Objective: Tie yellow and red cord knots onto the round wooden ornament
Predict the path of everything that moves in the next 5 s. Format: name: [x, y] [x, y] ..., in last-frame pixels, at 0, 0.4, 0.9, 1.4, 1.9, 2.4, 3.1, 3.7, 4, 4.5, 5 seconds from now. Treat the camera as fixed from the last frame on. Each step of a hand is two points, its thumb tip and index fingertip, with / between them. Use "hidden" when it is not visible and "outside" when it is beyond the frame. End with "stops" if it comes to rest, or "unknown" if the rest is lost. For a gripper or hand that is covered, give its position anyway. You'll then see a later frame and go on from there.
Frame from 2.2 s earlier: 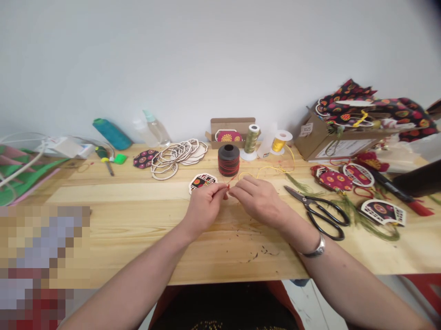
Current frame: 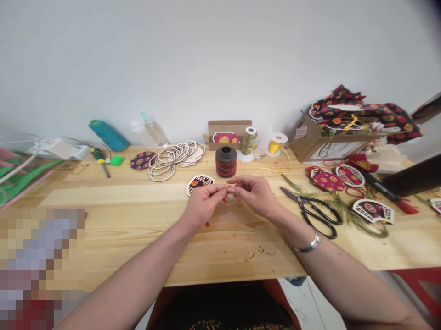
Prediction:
right hand: [228, 188]/[226, 185] [232, 187]/[232, 193] [227, 190]/[227, 194] [229, 194]/[222, 199] [231, 198]/[226, 202] [235, 188]/[230, 193] [232, 190]/[225, 188] [229, 185]/[231, 193] stops

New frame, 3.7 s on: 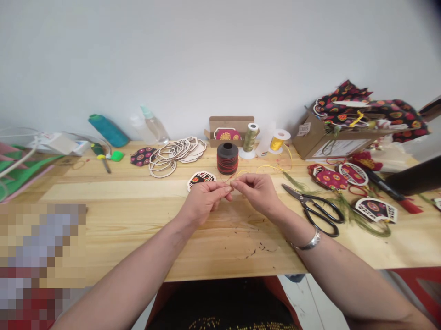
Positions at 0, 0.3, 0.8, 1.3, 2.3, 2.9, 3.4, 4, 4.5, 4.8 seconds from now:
red cord: [230, 188] [230, 189] [228, 188] [228, 187] [229, 188] [211, 213] [209, 210] [231, 187] [225, 182] [225, 183]
left hand: [232, 187]/[232, 191] [231, 187]/[230, 193] [230, 185]/[230, 192] [231, 189]/[229, 191] [231, 188]/[227, 192] [229, 184]/[226, 185] [226, 183]/[225, 185] [231, 190]/[231, 191] [226, 183]/[226, 184] [224, 183]/[226, 184]
right hand: [231, 182]/[232, 190] [231, 181]/[233, 190] [231, 183]/[229, 190] [231, 183]/[232, 190] [232, 183]/[231, 190] [230, 185]/[225, 186] [233, 183]/[226, 187] [233, 186]/[224, 185] [230, 188]/[227, 191] [230, 187]/[228, 191]

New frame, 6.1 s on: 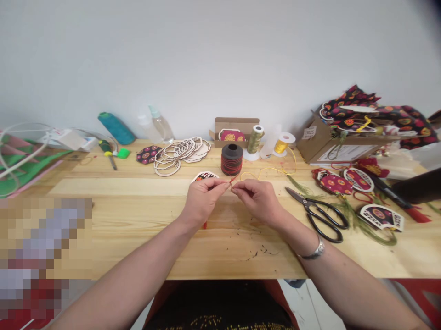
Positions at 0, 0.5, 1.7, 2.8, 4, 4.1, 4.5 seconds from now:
red cord: [229, 182] [229, 182] [206, 224] [212, 210] [204, 226] [203, 227] [213, 210]
left hand: [230, 184]/[231, 185] [231, 183]/[230, 185] [234, 188]/[233, 189] [231, 182]/[230, 185] [238, 193]/[239, 194] [237, 192]/[238, 193] [233, 183]/[231, 186]

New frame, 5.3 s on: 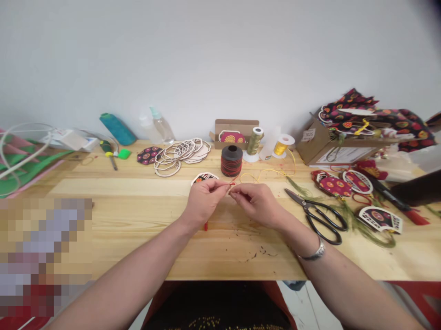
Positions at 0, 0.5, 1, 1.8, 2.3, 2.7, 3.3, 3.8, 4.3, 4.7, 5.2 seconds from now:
red cord: [230, 185] [231, 187] [206, 226] [213, 214] [214, 209] [212, 210] [213, 210] [212, 218] [200, 248] [199, 257] [198, 256]
thin yellow cord: [234, 184] [234, 184] [235, 180] [234, 182] [239, 185] [234, 189] [234, 188] [231, 189] [211, 210] [205, 215] [204, 215]
black-handled scissors: [315, 212] [315, 212] [315, 212] [315, 212] [315, 212] [312, 210] [302, 214] [262, 211] [241, 208] [238, 211] [242, 212]
left hand: [231, 186]/[232, 187] [229, 187]/[232, 187] [238, 194]/[241, 193] [227, 180]/[226, 182] [224, 177]/[222, 181] [223, 177]/[221, 180] [224, 179]/[223, 181] [222, 181]/[223, 182] [200, 208]/[200, 201] [196, 221]/[194, 213] [194, 217]/[192, 208]
right hand: [235, 194]/[232, 200] [234, 196]/[232, 203] [240, 186]/[236, 192] [235, 192]/[232, 197] [271, 185]/[267, 183] [327, 222]/[322, 215] [305, 223]/[299, 213] [256, 222]/[264, 205] [237, 214]/[245, 203] [233, 216]/[241, 206] [243, 216]/[248, 212]

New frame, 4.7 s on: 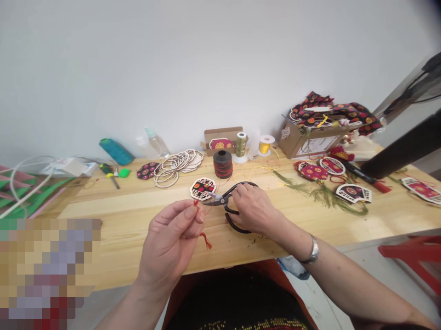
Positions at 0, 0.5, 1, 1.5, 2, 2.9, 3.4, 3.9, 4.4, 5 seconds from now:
red cord: [203, 234] [202, 233] [201, 224] [216, 206] [214, 202] [216, 206] stops
thin yellow cord: [203, 204] [202, 204] [207, 212] [227, 188] [218, 187] [221, 183] [218, 191] [220, 185] [221, 182] [224, 180]
black-handled scissors: [232, 203] [236, 204] [279, 187] [275, 183] stops
left hand: [197, 208]/[195, 203] [195, 206]/[193, 201] [202, 193]/[202, 196] [224, 176]/[224, 180] [217, 176]/[217, 181] [218, 177]/[216, 182] [217, 177]/[214, 184] [218, 179]/[219, 182] stops
right hand: [230, 211]/[236, 202] [239, 210]/[243, 206] [282, 192]/[285, 193] [231, 170]/[223, 170] [222, 190]/[220, 196] [228, 189]/[229, 195] [221, 201]/[218, 207] [223, 187]/[217, 188] [223, 186]/[219, 179] [226, 179]/[224, 172]

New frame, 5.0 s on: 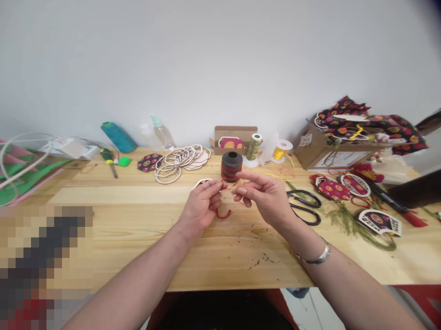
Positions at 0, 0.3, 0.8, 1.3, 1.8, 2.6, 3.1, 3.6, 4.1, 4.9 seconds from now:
thin yellow cord: [233, 187] [231, 191] [231, 193] [230, 195] [231, 194] [233, 192] [233, 192] [234, 188] [234, 186] [221, 204]
left hand: [226, 183]/[224, 186] [227, 184]/[226, 188] [230, 186]/[228, 188] [230, 185]/[228, 188] [230, 187]/[230, 189] [231, 191]/[234, 190] [232, 192]/[235, 191] [231, 193]/[235, 190] [232, 190]/[232, 192] [228, 185]/[226, 188]
right hand: [237, 188]/[235, 179] [232, 190]/[234, 194] [232, 190]/[237, 200] [232, 195]/[234, 202] [231, 194]/[234, 202] [230, 196]/[233, 198] [230, 196]/[233, 188] [235, 192]/[232, 194] [234, 201]/[227, 201] [218, 239]/[211, 245]

